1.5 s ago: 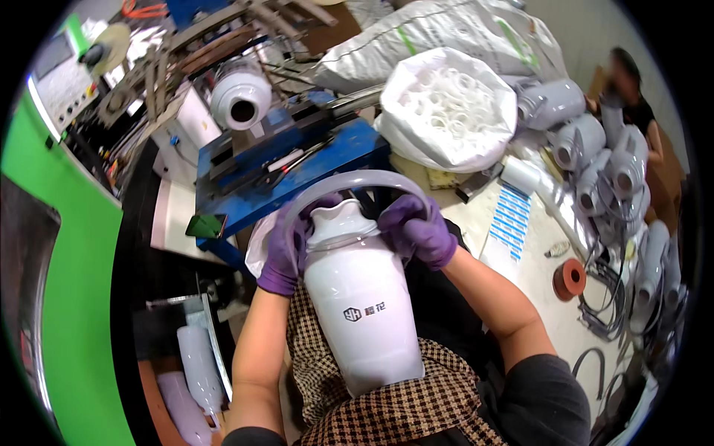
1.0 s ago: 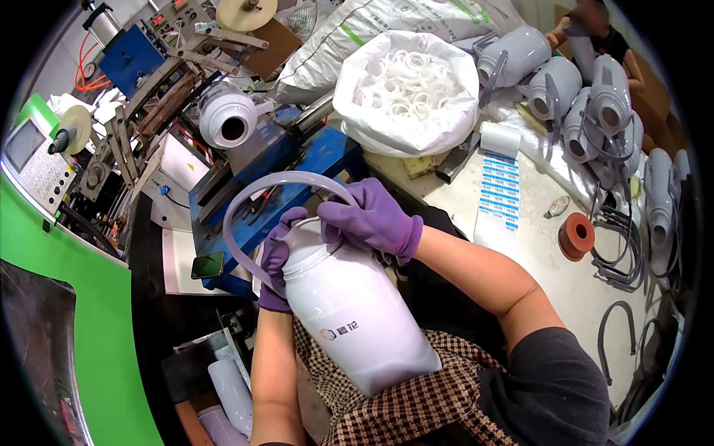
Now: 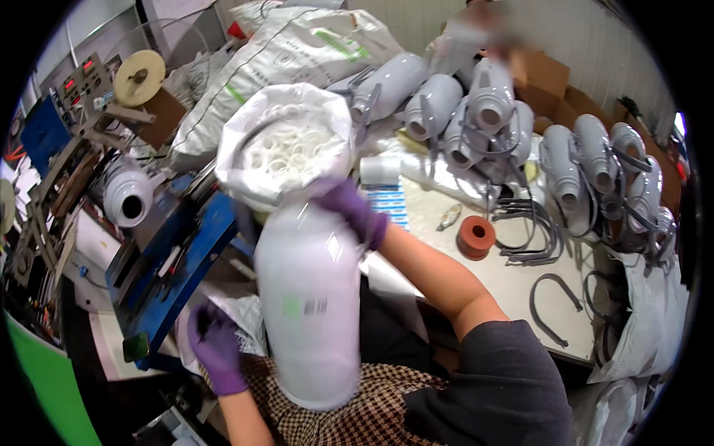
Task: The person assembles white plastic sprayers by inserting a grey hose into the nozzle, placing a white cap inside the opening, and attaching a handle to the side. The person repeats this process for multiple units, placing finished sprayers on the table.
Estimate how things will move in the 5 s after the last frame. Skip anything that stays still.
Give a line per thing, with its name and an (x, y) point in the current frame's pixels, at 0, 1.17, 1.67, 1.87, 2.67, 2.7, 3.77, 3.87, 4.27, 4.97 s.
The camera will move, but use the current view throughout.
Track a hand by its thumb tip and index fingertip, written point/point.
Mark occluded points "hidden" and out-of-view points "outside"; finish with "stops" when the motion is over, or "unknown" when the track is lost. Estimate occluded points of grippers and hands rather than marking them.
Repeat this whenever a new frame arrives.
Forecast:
white plastic flask body: outside outside outside outside (209, 384) (211, 380) (233, 413) (234, 419) (233, 408) (232, 418)
white plastic ring: hidden hidden hidden hidden hidden hidden hidden hidden (245, 329) (344, 254)
left hand: (192, 321)/(197, 308) outside outside outside (242, 395)/(206, 382) (244, 394)/(206, 380) (255, 424)/(216, 418) (252, 425)/(214, 420) (252, 413)/(211, 402) (245, 427)/(200, 415)
right hand: (325, 208)/(305, 198) (427, 172)/(420, 156) (332, 267)/(321, 254) (275, 393)/(259, 385) (286, 427)/(252, 411) (289, 425)/(256, 410) (300, 159)/(303, 149) (283, 173)/(290, 164) (244, 320)/(245, 323) (341, 270)/(342, 260)

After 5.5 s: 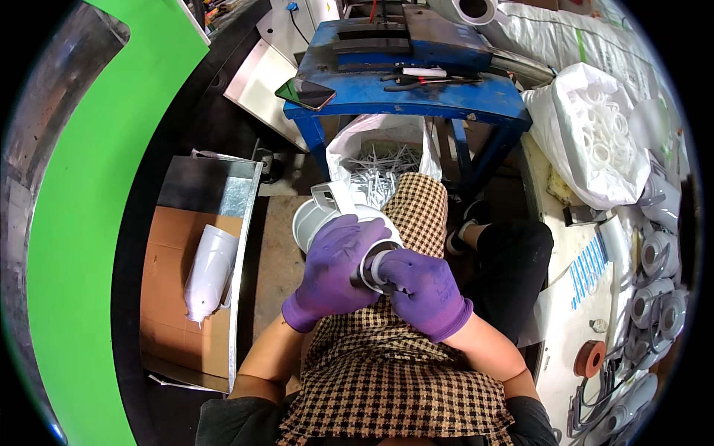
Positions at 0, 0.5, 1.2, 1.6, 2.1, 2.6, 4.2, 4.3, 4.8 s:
white plastic flask body: (466, 9) (466, 9) (466, 9) (466, 9) (466, 9) (466, 9) (491, 19) (541, 140) (511, 294)
white plastic flask body: (340, 232) (335, 225) (348, 222) (361, 213) (374, 213) (414, 226) (306, 129) (317, 85) outside
small blue and white sticker: hidden hidden hidden hidden hidden (571, 297) (306, 48) (338, 0) hidden
left hand: (386, 275)/(386, 224) (380, 275)/(403, 233) (406, 273)/(423, 225) (403, 281)/(408, 249) (400, 287)/(405, 264) (384, 333)/(418, 340) (273, 243)/(239, 198) (282, 182)/(247, 140) (476, 27)/(488, 20)
right hand: (392, 278)/(381, 273) (386, 273)/(381, 266) (404, 282)/(393, 270) (390, 294)/(380, 286) (473, 321)/(478, 304) (568, 307)/(573, 306) (486, 87)/(503, 77) (540, 237)/(568, 226) (555, 307)/(567, 290)

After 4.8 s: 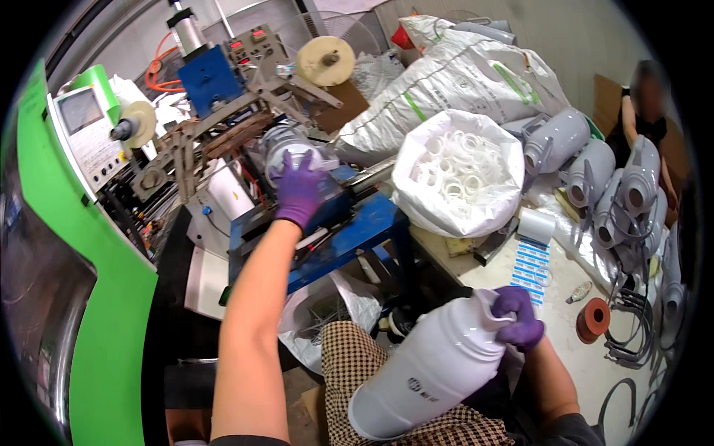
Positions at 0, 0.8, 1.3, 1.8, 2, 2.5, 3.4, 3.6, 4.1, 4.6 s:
white plastic flask body: (430, 366) (386, 346) (397, 361) (387, 365) (376, 371) (348, 397) (377, 374) (383, 371) (394, 371) (478, 316)
grey curved plastic handle: hidden (644, 305) (647, 243) (358, 223) (334, 241) (437, 374) (351, 223) (350, 223) (356, 222) (565, 138)
left hand: (318, 187)/(322, 173) (337, 258)/(361, 255) (363, 278)/(366, 277) (331, 281)/(361, 271) (314, 293)/(324, 282) (357, 355)/(348, 353) (287, 273)/(339, 291) (299, 270)/(358, 277) (331, 263)/(378, 270) (331, 297)/(345, 284)
right hand: (490, 341)/(496, 319) (616, 298)/(610, 283) (651, 260)/(653, 249) (410, 260)/(399, 247) (401, 271)/(391, 254) (382, 290)/(357, 260) (395, 272)/(386, 279) (383, 285)/(380, 286) (402, 265)/(390, 267) (546, 243)/(536, 222)

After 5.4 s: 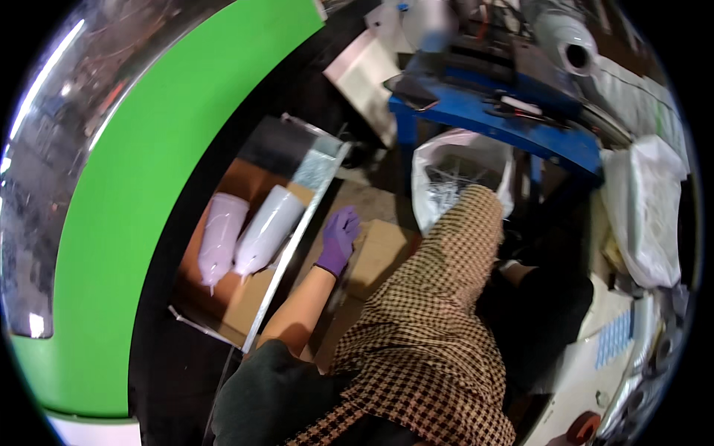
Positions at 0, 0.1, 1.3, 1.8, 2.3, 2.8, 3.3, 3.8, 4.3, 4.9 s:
white plastic flask body: (269, 230) (269, 230) (417, 232) (478, 211) (463, 175) (450, 211) (444, 231) (458, 218) (449, 212) (475, 225)
white plastic ring: hidden hidden hidden hidden hidden (617, 365) (472, 276) (469, 254) hidden hidden
left hand: (345, 213)/(350, 207) (295, 239)/(296, 236) (447, 291)/(451, 242) (488, 278)/(511, 260) (456, 182)/(413, 114) (441, 236)/(426, 174) (446, 258)/(445, 206) (464, 263)/(469, 205) (472, 284)/(493, 236) (479, 272)/(491, 240)

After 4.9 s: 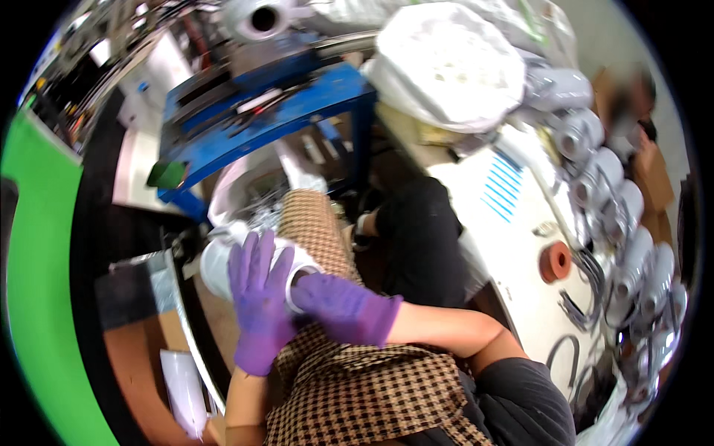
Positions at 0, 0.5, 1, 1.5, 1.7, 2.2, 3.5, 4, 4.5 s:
white plastic flask body: (259, 14) (259, 14) (259, 14) (259, 14) (259, 14) (259, 14) (436, 254) (325, 236) (352, 259)
white plastic flask body: (251, 268) (300, 253) (305, 250) (297, 251) (281, 261) (222, 249) (249, 6) stops
grey curved plastic handle: (567, 337) (567, 337) (567, 337) (567, 337) (567, 337) (567, 337) (567, 337) (568, 333) (602, 261)
small blue and white sticker: hidden (486, 204) (379, 174) (296, 178) (317, 188) (210, 176) hidden hidden hidden
left hand: (306, 283)/(288, 253) (328, 358)/(345, 349) (333, 347)/(357, 341) (324, 351)/(344, 345) (300, 357)/(262, 313) (248, 352)/(197, 324) (380, 128)/(416, 87) (267, 108)/(279, 106) (315, 141)/(331, 146)
right hand: (320, 314)/(300, 304) (486, 209)/(490, 201) (395, 169)/(394, 170) (298, 172)/(310, 151) (313, 169)/(324, 168) (255, 92)/(268, 53) (448, 211)/(438, 151) (552, 357)/(567, 355) (608, 266)/(610, 251)

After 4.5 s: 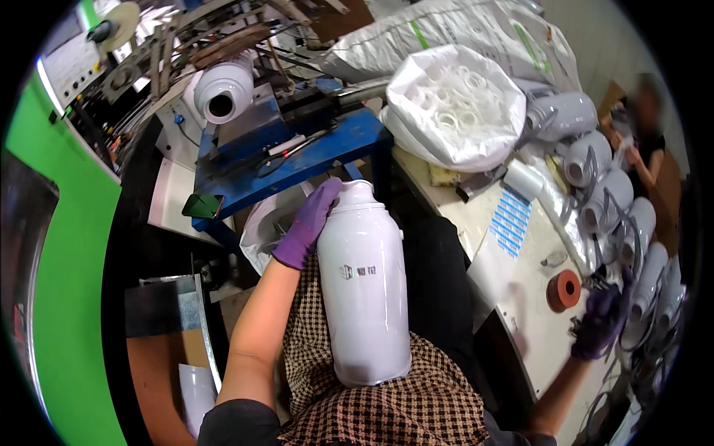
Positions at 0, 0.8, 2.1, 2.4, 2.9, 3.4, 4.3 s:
white plastic flask body: (364, 288) (340, 292) (318, 297) (318, 298) (312, 299) (337, 298) (356, 287)
grey curved plastic handle: (608, 284) (302, 135) (393, 330) (396, 327) (276, 159) (278, 185) (264, 362)
left hand: (335, 185)/(350, 190) (287, 206)/(302, 193) (309, 331)/(319, 300) (293, 313)/(295, 301) (206, 218)/(259, 190) (299, 207)/(312, 207) (323, 208)/(360, 193)
right hand: (613, 288)/(615, 272) (406, 162)/(372, 160) (294, 250)/(262, 225) (318, 246)/(273, 232) (291, 211)/(276, 191) (356, 228)/(332, 198) (350, 295)/(348, 288)

